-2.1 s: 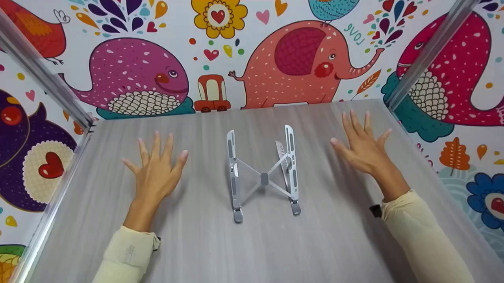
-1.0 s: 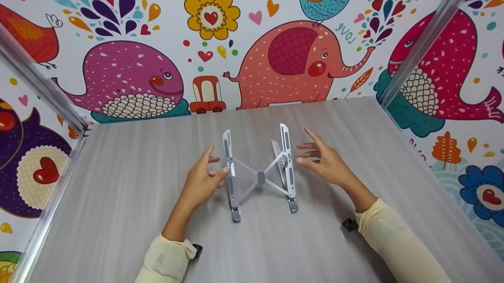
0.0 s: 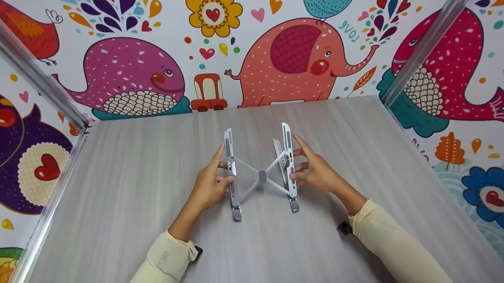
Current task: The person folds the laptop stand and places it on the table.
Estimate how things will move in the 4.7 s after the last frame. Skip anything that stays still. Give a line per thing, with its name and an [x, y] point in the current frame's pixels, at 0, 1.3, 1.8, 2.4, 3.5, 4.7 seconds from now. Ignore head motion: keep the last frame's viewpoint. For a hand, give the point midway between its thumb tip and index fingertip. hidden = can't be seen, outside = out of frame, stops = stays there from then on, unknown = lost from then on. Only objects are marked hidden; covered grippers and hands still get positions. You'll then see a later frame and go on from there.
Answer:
silver folding laptop stand: [262, 177] [263, 175] [264, 174] [265, 169] [266, 165] [264, 164]
left hand: [228, 165] [231, 165] [234, 164] [240, 163] [253, 160] [257, 160]
right hand: [290, 160] [290, 161] [289, 162] [287, 163] [277, 162] [268, 164]

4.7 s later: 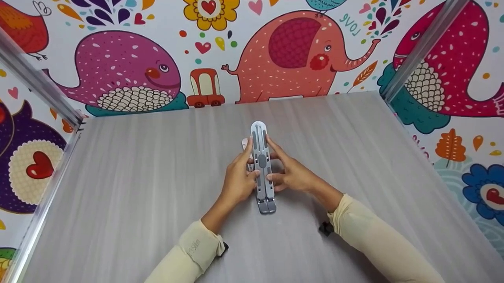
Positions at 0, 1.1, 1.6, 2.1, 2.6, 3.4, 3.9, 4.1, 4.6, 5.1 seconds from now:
left hand: [254, 158] [264, 195] [262, 194] [260, 190] [256, 190] [249, 190] [245, 188] [243, 186] stops
right hand: [266, 162] [251, 132] [250, 129] [255, 128] [262, 128] [270, 132] [279, 135] [279, 135] [295, 120] [282, 159]

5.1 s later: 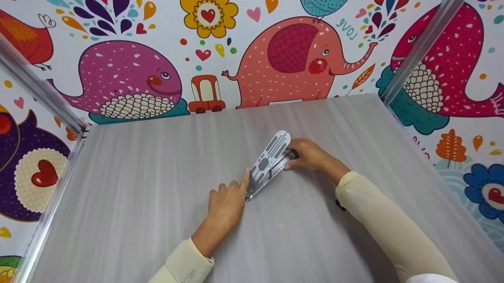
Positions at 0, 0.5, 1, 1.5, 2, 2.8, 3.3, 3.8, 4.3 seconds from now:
left hand: [243, 188] [245, 191] [238, 184] [235, 178] [241, 177] [248, 172] [248, 168] [249, 165] [251, 160]
right hand: [283, 163] [283, 163] [285, 165] [293, 178] [294, 178] [297, 178] [298, 184] [297, 192] [295, 198]

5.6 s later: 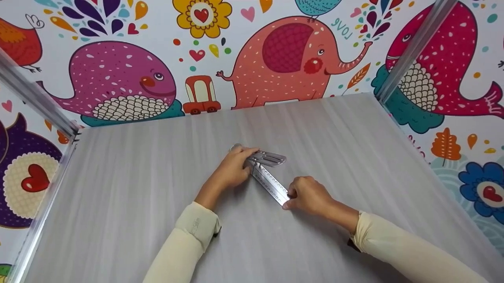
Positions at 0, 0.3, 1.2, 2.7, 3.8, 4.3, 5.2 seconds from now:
left hand: [254, 161] [259, 163] [260, 163] [257, 164] [251, 169] [251, 162] [262, 206]
right hand: [287, 208] [288, 204] [281, 207] [268, 213] [263, 167] [262, 156] [265, 203]

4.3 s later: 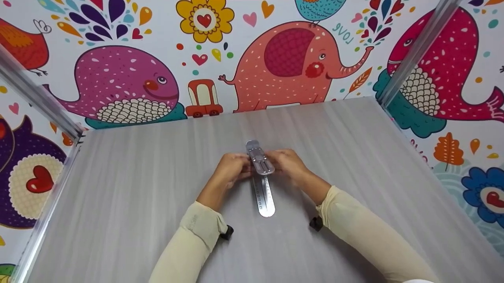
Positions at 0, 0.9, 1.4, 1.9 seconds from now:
left hand: [252, 165] [263, 209] [263, 207] [260, 198]
right hand: [263, 159] [266, 206] [269, 206] [267, 197]

